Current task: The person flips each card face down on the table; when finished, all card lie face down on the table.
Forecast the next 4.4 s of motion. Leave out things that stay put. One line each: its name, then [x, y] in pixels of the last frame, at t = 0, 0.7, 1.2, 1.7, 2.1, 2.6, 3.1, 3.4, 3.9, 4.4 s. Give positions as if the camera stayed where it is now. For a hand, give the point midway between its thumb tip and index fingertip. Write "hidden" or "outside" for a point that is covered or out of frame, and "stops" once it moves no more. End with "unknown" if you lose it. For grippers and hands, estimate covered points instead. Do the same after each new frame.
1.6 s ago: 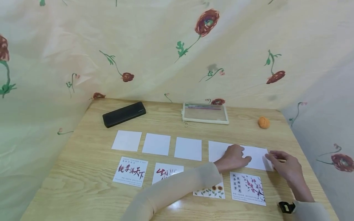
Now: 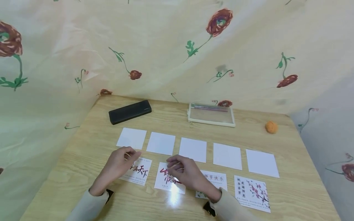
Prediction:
white card with red and black calligraphy: [136, 170] [136, 170] [136, 170] [135, 169] [136, 169] [136, 169] [136, 168] [138, 167] [145, 164] [139, 165]
left hand: [145, 154] [131, 154] [130, 161] [130, 162] [132, 161] [133, 161] [144, 162] [147, 166] [151, 165] [138, 159]
right hand: [172, 166] [156, 168] [156, 168] [156, 168] [155, 168] [157, 166] [155, 164] [154, 164] [151, 163] [156, 159]

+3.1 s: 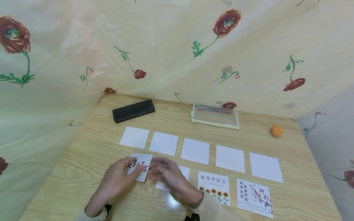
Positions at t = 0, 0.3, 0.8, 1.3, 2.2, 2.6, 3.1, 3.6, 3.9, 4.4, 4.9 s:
white card with red and black calligraphy: [139, 168] [140, 167] [148, 164] [142, 165] [138, 166] stops
left hand: [146, 162] [149, 166] [154, 165] [141, 159] [133, 162] [132, 162] [132, 162] [142, 160] [154, 165] [168, 170] [169, 169]
right hand: [158, 164] [157, 164] [154, 163] [158, 159] [161, 161] [161, 160] [163, 160] [180, 161] [190, 164] [201, 170] [202, 171]

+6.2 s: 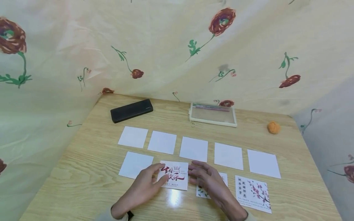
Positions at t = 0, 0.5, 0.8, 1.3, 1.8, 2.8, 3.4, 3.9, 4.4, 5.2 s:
left hand: [173, 171] [182, 171] [185, 173] [181, 171] [169, 169] [168, 167] [165, 173] [175, 168] [193, 173] [204, 178]
right hand: [198, 165] [190, 169] [187, 170] [191, 167] [197, 166] [195, 168] [195, 169] [204, 168] [217, 173] [234, 178]

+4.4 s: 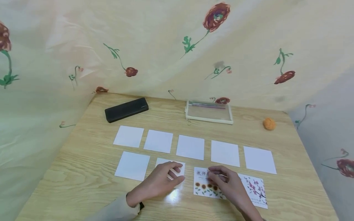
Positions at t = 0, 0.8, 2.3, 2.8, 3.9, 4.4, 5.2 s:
left hand: [189, 172] [201, 177] [203, 175] [208, 178] [210, 173] [204, 171] [203, 176]
right hand: [214, 171] [230, 175] [231, 176] [232, 173] [223, 173] [228, 173] [229, 175]

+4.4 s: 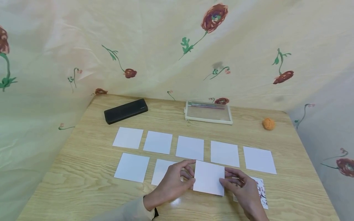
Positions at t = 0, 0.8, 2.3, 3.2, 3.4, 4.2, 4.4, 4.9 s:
left hand: [203, 171] [203, 177] [210, 181] [245, 193] [248, 192] [252, 190] stops
right hand: [228, 174] [229, 175] [234, 173] [269, 179] [272, 181] [269, 181] [270, 181] [274, 181]

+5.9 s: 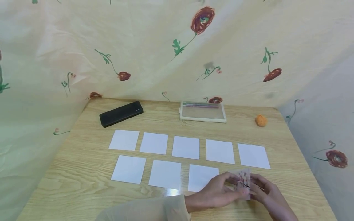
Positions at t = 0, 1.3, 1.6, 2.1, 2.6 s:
left hand: [249, 184] [234, 179] [236, 189] [234, 190] [239, 182]
right hand: [253, 177] [262, 178] stops

